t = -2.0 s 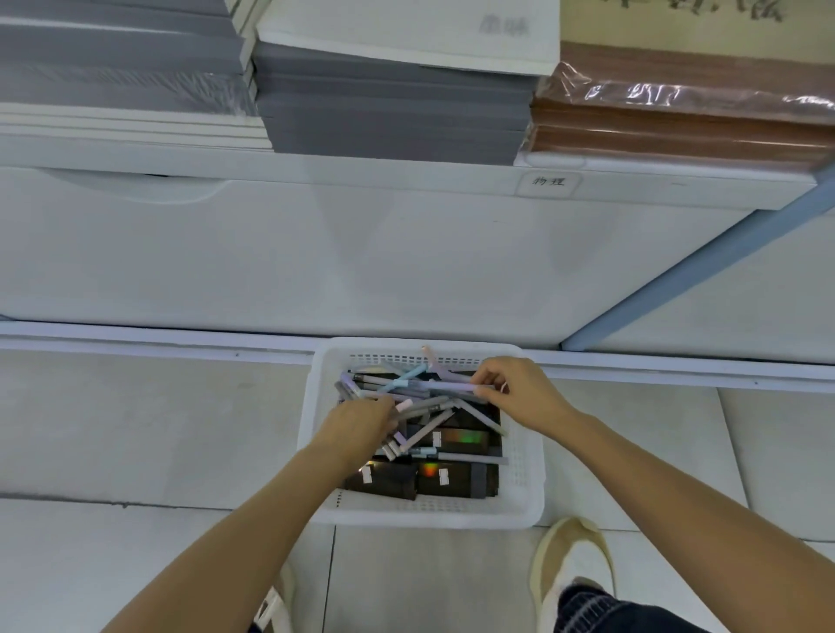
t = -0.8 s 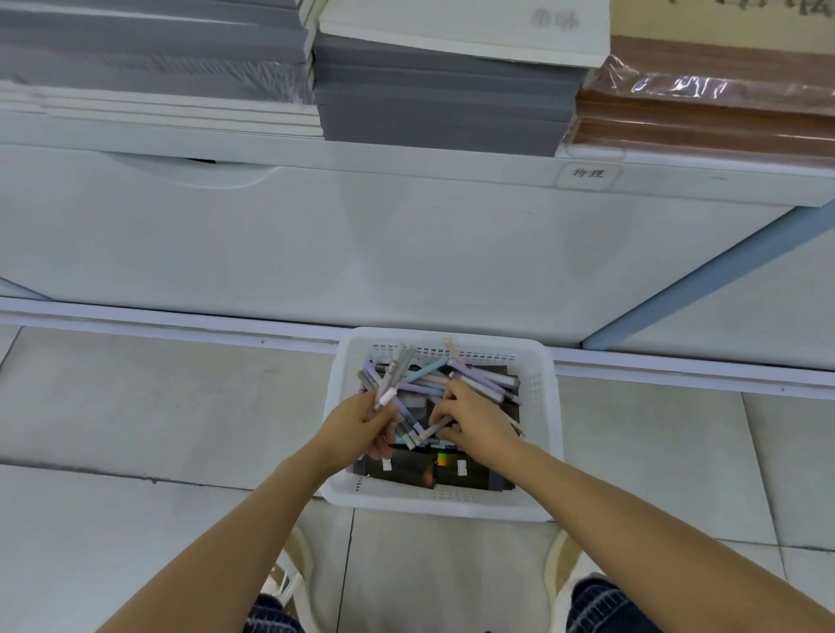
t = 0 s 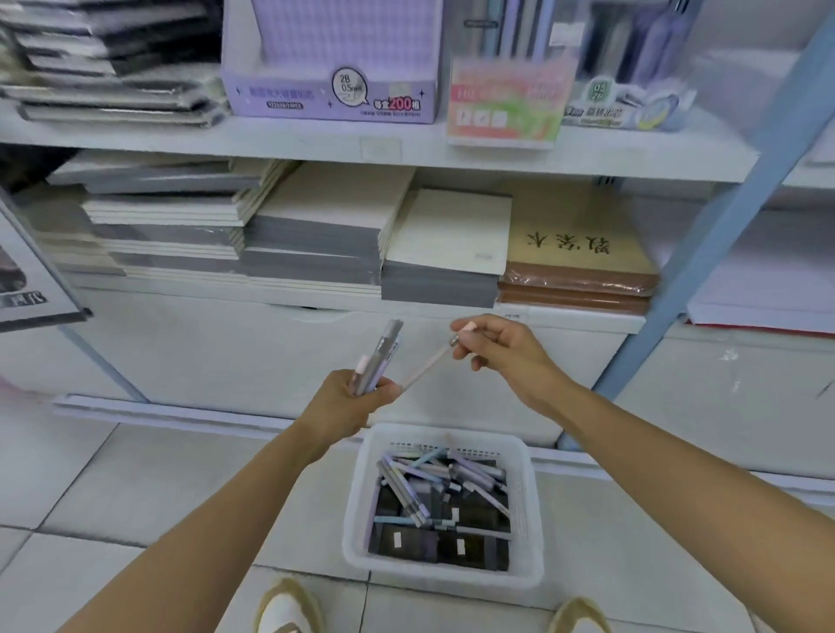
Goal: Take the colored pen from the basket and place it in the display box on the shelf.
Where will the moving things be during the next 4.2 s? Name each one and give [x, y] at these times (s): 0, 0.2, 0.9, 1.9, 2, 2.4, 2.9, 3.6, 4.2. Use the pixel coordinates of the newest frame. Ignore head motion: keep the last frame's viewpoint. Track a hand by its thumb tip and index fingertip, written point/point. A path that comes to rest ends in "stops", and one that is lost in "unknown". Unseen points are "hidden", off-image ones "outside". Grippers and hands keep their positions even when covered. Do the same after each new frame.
bunch of pastel pens: [376, 363] [381, 261] outside outside outside outside outside [425, 21] [430, 15]
pale pink pen: [436, 358] [444, 254] outside outside outside hidden hidden hidden hidden
pale pink pen: [360, 369] [354, 280] outside outside outside [418, 2] outside [398, 40] outside
left hand: [398, 387]/[389, 397] [397, 286]/[388, 308] outside/[421, 21] outside/[456, 35] outside/[460, 42] [463, 17]/[470, 71] [420, 14]/[438, 56] [410, 45]/[400, 95] [436, 26]/[424, 66]
right hand: [463, 338]/[454, 334] [482, 220]/[464, 215] outside outside outside outside outside outside outside

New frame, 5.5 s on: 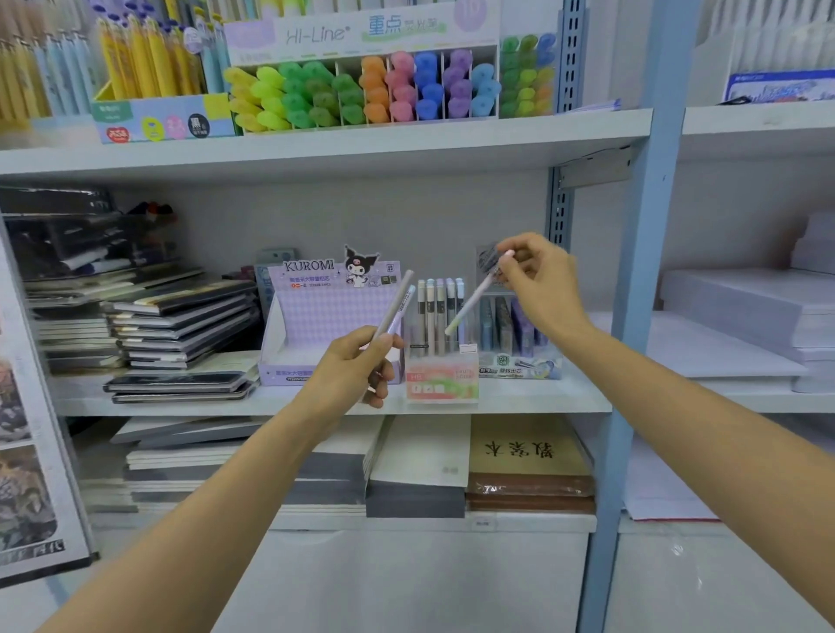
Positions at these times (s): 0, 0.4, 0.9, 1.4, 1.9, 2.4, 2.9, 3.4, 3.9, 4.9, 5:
pale pink pen: [478, 294] [468, 315] [455, 321] hidden hidden hidden hidden hidden hidden hidden hidden
light blue pen: [402, 311] [402, 317] [408, 321] [431, 317] [403, 308] [427, 357] [442, 288] [430, 317] [427, 316] stops
gray pen: hidden hidden hidden [413, 301] [345, 279] [403, 292] [381, 291] [386, 317] [386, 328] [462, 287] [457, 290]
left hand: [388, 335]/[404, 348] [388, 335]/[407, 344] [393, 338]/[411, 347] [403, 330]/[425, 346] [390, 303]/[386, 313] [431, 332]/[415, 351] [363, 321]/[370, 318] [356, 337]/[358, 334] [361, 341]/[362, 339] [426, 379]/[423, 333] [421, 393]/[421, 338]
right hand: [509, 255]/[500, 252] [484, 278]/[473, 274] [457, 292]/[454, 279] [451, 282]/[445, 284] [447, 339]/[433, 333] [399, 309]/[411, 298] [472, 237]/[472, 233] [434, 282]/[431, 276] [417, 308]/[407, 297] [472, 245]/[468, 240] [472, 254]/[470, 249]

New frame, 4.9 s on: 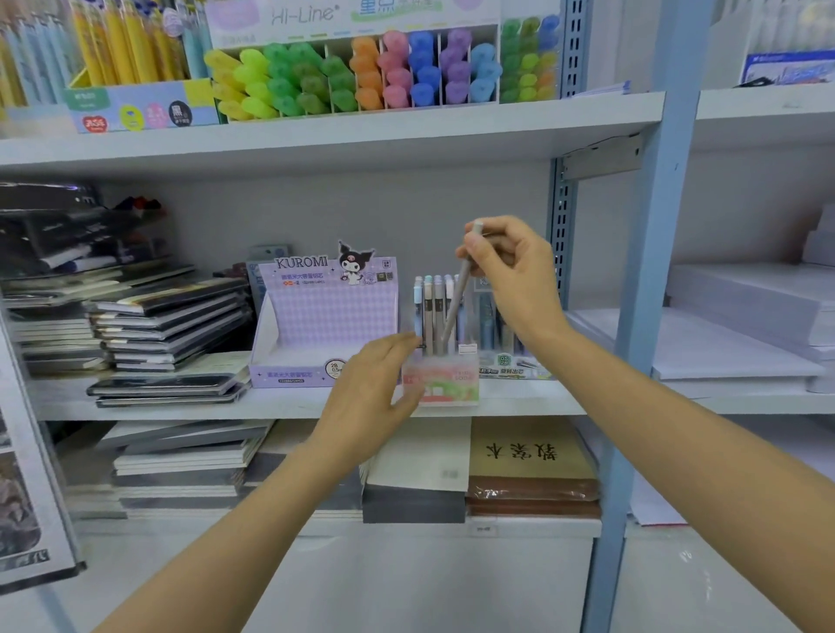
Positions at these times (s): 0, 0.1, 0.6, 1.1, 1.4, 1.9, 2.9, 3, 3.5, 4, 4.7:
gray pen: [461, 285] [456, 288] [432, 317] hidden hidden hidden hidden hidden hidden hidden hidden
left hand: [423, 381]/[420, 333] [419, 396]/[418, 338] [411, 402]/[418, 340] [404, 417]/[407, 357] [369, 595]/[381, 552] outside outside outside outside outside outside
right hand: [471, 239]/[467, 234] [471, 249]/[469, 243] [428, 288]/[434, 274] [424, 329]/[417, 312] [389, 559]/[378, 549] outside outside outside outside outside outside

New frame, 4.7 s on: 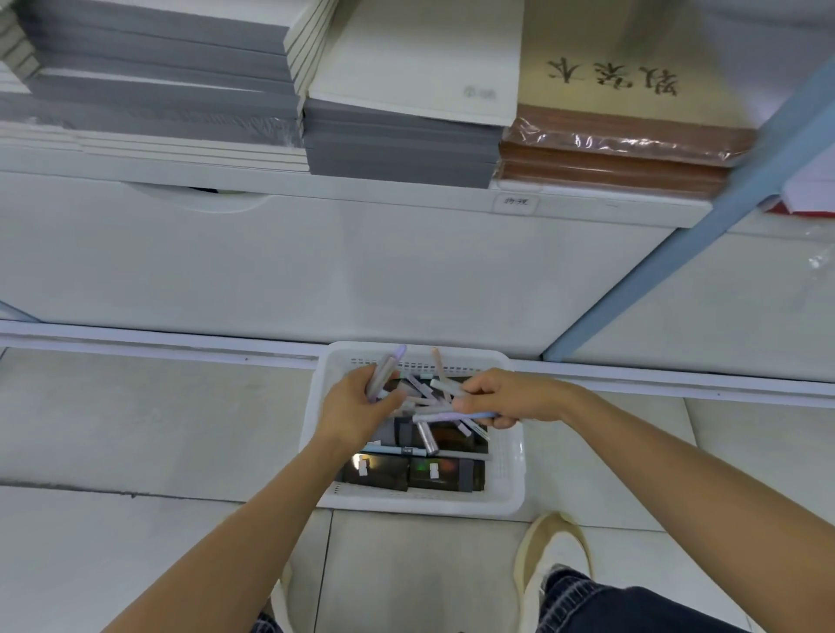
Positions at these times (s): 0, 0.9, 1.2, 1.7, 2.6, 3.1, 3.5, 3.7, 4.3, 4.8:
bunch of pastel pens: [382, 377] [387, 403] [318, 322] [182, 178] hidden hidden hidden hidden hidden hidden
gray pen: hidden [433, 356] [413, 362] [399, 161] hidden hidden hidden hidden hidden hidden
light blue pen: [454, 416] [372, 328] [334, 287] [240, 104] hidden hidden hidden hidden hidden hidden
left hand: [404, 383]/[399, 381] [407, 423]/[386, 440] [354, 336]/[351, 352] [302, 203]/[281, 254] unknown
right hand: [450, 405]/[466, 417] [413, 363]/[404, 376] [422, 368]/[397, 373] [460, 116]/[433, 87] unknown

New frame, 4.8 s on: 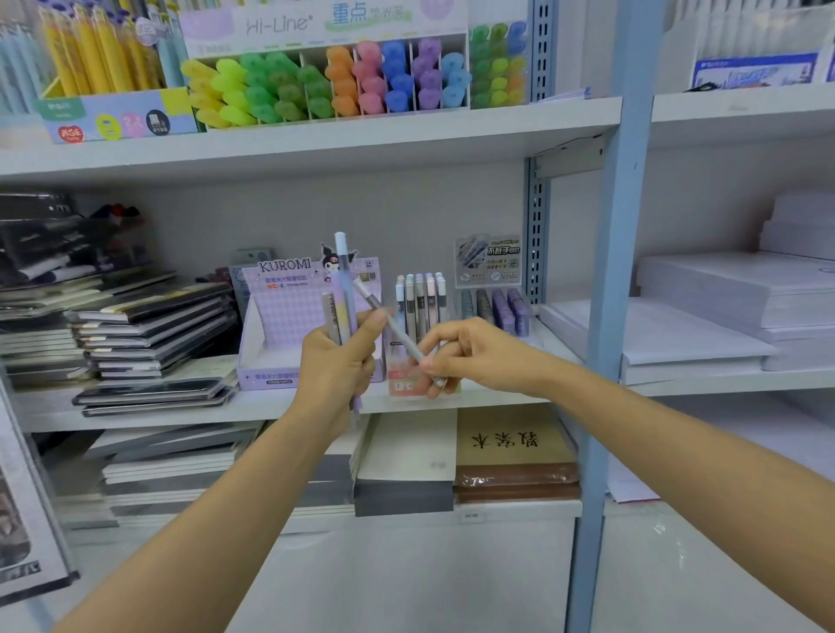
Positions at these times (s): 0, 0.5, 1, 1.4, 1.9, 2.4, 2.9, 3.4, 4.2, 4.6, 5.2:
bunch of pastel pens: [342, 311] [378, 310] [351, 317] [352, 326] [363, 327] [374, 340] [374, 336] [380, 332] [320, 333] [349, 318] [374, 315]
gray pen: [399, 332] [418, 330] [435, 306] [427, 311] hidden hidden hidden hidden hidden hidden hidden
light blue pen: [344, 274] [392, 277] [380, 292] [387, 302] [407, 304] [456, 274] [441, 311] [432, 317] hidden hidden hidden
purple and yellow pen: [339, 307] [380, 308] [346, 314] [346, 323] [366, 320] [378, 331] [380, 330] [391, 331] [411, 324] [410, 333] [446, 273]
left hand: [379, 312]/[385, 321] [405, 321]/[407, 337] [372, 324]/[386, 331] [374, 330]/[382, 334] [395, 331]/[403, 336] [379, 314]/[406, 338] [380, 318]/[395, 343] [390, 322]/[402, 350] [361, 302]/[361, 312] [394, 309]/[397, 304] [388, 316]/[408, 322]
right hand: [420, 365]/[414, 366] [432, 281]/[422, 283] [446, 275]/[446, 278] [427, 287]/[428, 274] [418, 272]/[401, 275] [476, 241]/[471, 246] [440, 284]/[438, 287] [432, 283]/[433, 273] [446, 337]/[441, 330] [433, 349]/[419, 346] [478, 224]/[464, 225]

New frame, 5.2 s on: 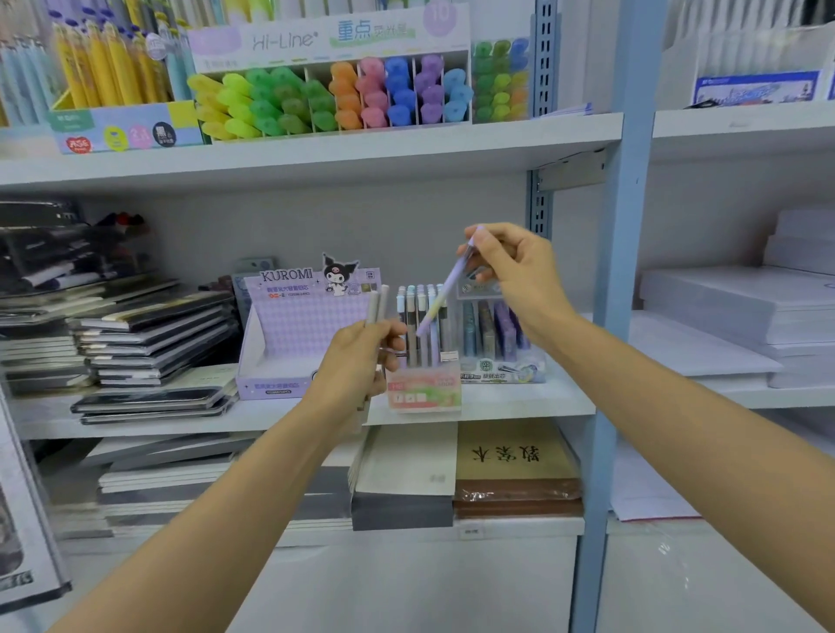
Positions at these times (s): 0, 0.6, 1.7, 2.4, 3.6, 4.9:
bunch of pastel pens: [374, 326] [382, 348] hidden hidden hidden hidden
purple and yellow pen: [447, 285] [452, 317] hidden hidden hidden hidden
gray pen: hidden hidden [414, 323] [404, 377] [409, 327] hidden
gray pen: hidden hidden [335, 367] [354, 338] [366, 340] [439, 295]
left hand: [388, 328]/[408, 334] [394, 340]/[410, 351] [372, 338]/[383, 349] [385, 340]/[386, 351] [365, 362]/[367, 373] [413, 402]/[402, 335]
right hand: [480, 237]/[466, 237] [454, 281]/[447, 285] [447, 306]/[445, 306] [396, 313]/[389, 322] [404, 300]/[404, 292] [475, 243]/[465, 248]

